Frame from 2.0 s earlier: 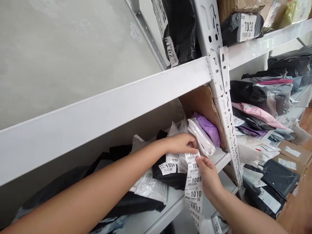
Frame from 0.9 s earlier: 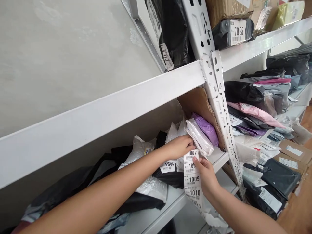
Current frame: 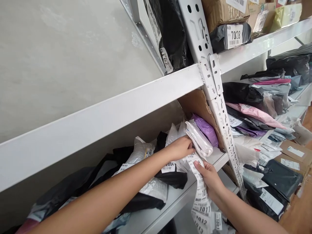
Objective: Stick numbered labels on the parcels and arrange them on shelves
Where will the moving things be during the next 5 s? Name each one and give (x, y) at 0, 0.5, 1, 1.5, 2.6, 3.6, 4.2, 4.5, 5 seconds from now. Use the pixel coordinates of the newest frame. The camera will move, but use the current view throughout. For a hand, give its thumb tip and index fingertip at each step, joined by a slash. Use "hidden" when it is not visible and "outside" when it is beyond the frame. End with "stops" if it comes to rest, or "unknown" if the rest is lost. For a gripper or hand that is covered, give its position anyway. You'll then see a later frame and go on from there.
strip of numbered labels: (201, 195) (217, 200) (223, 202) (212, 197) (208, 188) (209, 183) (210, 175) (210, 164) (213, 173)
label 1008: (195, 164) (210, 180) (212, 177) (194, 169) (193, 165) (198, 164) (193, 155) (191, 148) (199, 146)
white plastic parcel 1007: (179, 136) (187, 151) (189, 151) (183, 155) (181, 148) stops
white plastic parcel 1008: (195, 138) (195, 138) (195, 138) (196, 139) (187, 135) (181, 134) (180, 134) (180, 136) (181, 140)
white plastic parcel: (201, 138) (201, 138) (201, 138) (201, 139) (203, 140) (203, 140) (196, 133) (192, 129) (194, 130)
left hand: (193, 151)/(190, 149) (189, 149)/(186, 143) (189, 157)/(186, 147) (188, 138)/(191, 140) (186, 153)/(187, 151) (204, 145)/(188, 149) (194, 132)/(187, 142) (184, 150)/(185, 155) (185, 142)/(191, 143)
right hand: (193, 161)/(193, 168) (209, 179)/(222, 189) (213, 174)/(223, 185) (196, 170)/(203, 177) (193, 164)/(203, 171) (200, 167)/(211, 173) (196, 156)/(204, 162) (190, 148)/(198, 153) (200, 144)/(196, 150)

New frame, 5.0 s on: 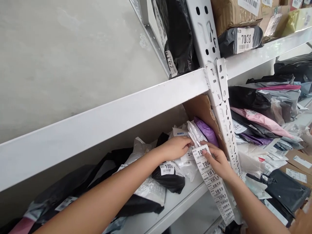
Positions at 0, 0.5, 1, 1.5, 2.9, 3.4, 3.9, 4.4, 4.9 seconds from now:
strip of numbered labels: (214, 184) (195, 186) (189, 188) (196, 191) (209, 184) (208, 188) (196, 185) (200, 192) hidden
label 1008: (201, 153) (189, 160) (189, 156) (186, 157) (184, 159) stops
label 1009: (204, 165) (187, 175) (185, 170) (180, 172) (192, 157) (191, 155) (189, 154) hidden hidden
label 1010: hidden (195, 190) (190, 183) (193, 181) (198, 167) (197, 161) (194, 160) (196, 165) hidden
label 1011: hidden (199, 200) (190, 197) (198, 196) hidden (201, 172) hidden hidden hidden
white plastic parcel 1008: (183, 144) (182, 140) (181, 141) (181, 143) (184, 149) (183, 153) stops
left hand: (186, 146)/(192, 147) (183, 151)/(193, 149) (189, 153)/(184, 155) (187, 154)/(189, 152) (187, 148)/(192, 151) (193, 149)/(190, 147) (193, 143)/(191, 146) (192, 144)/(191, 145) (190, 145)/(189, 142)
right hand: (202, 150)/(198, 156) (190, 162)/(191, 165) (190, 154)/(190, 164) (187, 165)/(189, 168) (196, 153)/(197, 158) (195, 149)/(194, 150) (189, 145)/(192, 155) (188, 151)/(194, 159) unknown

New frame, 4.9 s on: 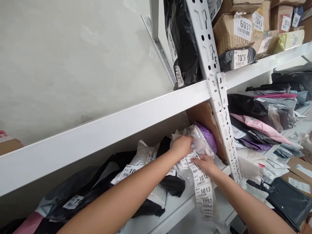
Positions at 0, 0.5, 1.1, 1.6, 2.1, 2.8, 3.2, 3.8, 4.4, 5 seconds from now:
strip of numbered labels: hidden hidden (220, 186) (203, 193) (211, 184) (213, 190) (210, 189) (210, 178) (209, 179) (213, 177)
label 1010: hidden hidden (206, 162) (196, 180) (203, 164) (203, 167) (201, 164) (195, 150) (193, 155) (195, 156)
label 1011: hidden hidden (211, 174) (201, 191) (207, 173) (206, 177) hidden hidden hidden hidden
white plastic parcel: (199, 142) (201, 145) (199, 142) (198, 145) (198, 141) (200, 144) (199, 143) (197, 135) (196, 139) (195, 138)
left hand: (192, 149)/(191, 146) (193, 148)/(189, 145) (184, 150)/(188, 152) (185, 140)/(190, 141) (188, 149)/(193, 152) (191, 136)/(194, 142) unknown

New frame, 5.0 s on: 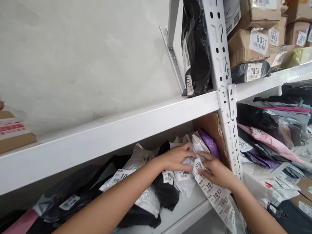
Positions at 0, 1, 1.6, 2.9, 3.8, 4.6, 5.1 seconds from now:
strip of numbered labels: (215, 194) (214, 206) (201, 201) (206, 206) (226, 202) (201, 202) (196, 203)
label 1010: (198, 166) (199, 175) (196, 164) (195, 161) hidden hidden hidden
label 1011: hidden (204, 187) (197, 175) (195, 176) (213, 171) (194, 174) hidden
white plastic parcel: (199, 146) (204, 151) (204, 151) (204, 151) (205, 154) (199, 155) (200, 154)
left hand: (191, 170)/(195, 160) (191, 164)/(190, 170) (196, 159)/(193, 158) (196, 154)/(195, 152) (199, 154)/(200, 158) (203, 140)/(202, 134) (201, 141)/(201, 146)
right hand: (199, 172)/(202, 177) (200, 173)/(201, 179) (198, 163)/(199, 171) (197, 173)/(198, 184) (214, 174)/(212, 177) (196, 178)/(199, 181) (193, 185)/(196, 187)

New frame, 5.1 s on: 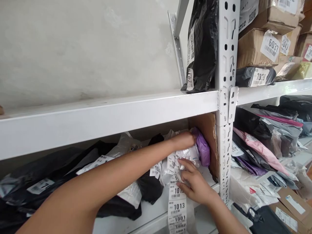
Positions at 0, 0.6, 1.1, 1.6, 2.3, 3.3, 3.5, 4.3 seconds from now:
strip of numbered labels: (177, 205) (182, 208) (186, 201) (192, 202) (197, 203) (187, 191) (187, 191) (187, 212)
label 1011: hidden hidden (184, 175) (192, 167) (191, 164) (188, 164) stops
white plastic parcel: (190, 154) (191, 157) (191, 155) (190, 147) (191, 149) (188, 150) (188, 149) (188, 152)
purple plastic parcel: (202, 148) (204, 151) (207, 155) stops
left hand: (193, 141)/(192, 146) (194, 147)/(194, 153) (192, 145)/(197, 145) unknown
right hand: (178, 186)/(180, 188) (179, 185)/(185, 188) (185, 178)/(185, 178) (192, 167)/(186, 167) (196, 168)/(195, 181) (183, 177)/(187, 183) (185, 178)/(188, 185) (191, 192)/(188, 193)

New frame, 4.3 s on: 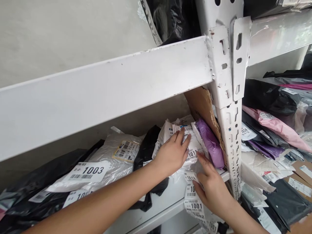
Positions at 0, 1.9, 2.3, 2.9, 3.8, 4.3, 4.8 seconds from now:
strip of numbered labels: (195, 203) (209, 202) (209, 216) (219, 216) (198, 203) (190, 191) (187, 193)
white plastic parcel: (189, 142) (185, 148) (191, 157) (194, 152) (189, 153) hidden hidden
left hand: (187, 152)/(189, 136) (189, 120)/(188, 115) (192, 140)/(194, 143) (191, 145)/(197, 143) (190, 141)/(191, 143) (189, 146)/(183, 150) (189, 149)/(194, 152)
right hand: (198, 182)/(194, 184) (192, 167)/(189, 146) (198, 173)/(201, 153) (204, 176)/(208, 155) (198, 165)/(194, 164) (199, 149)/(193, 149) (194, 146)/(192, 151)

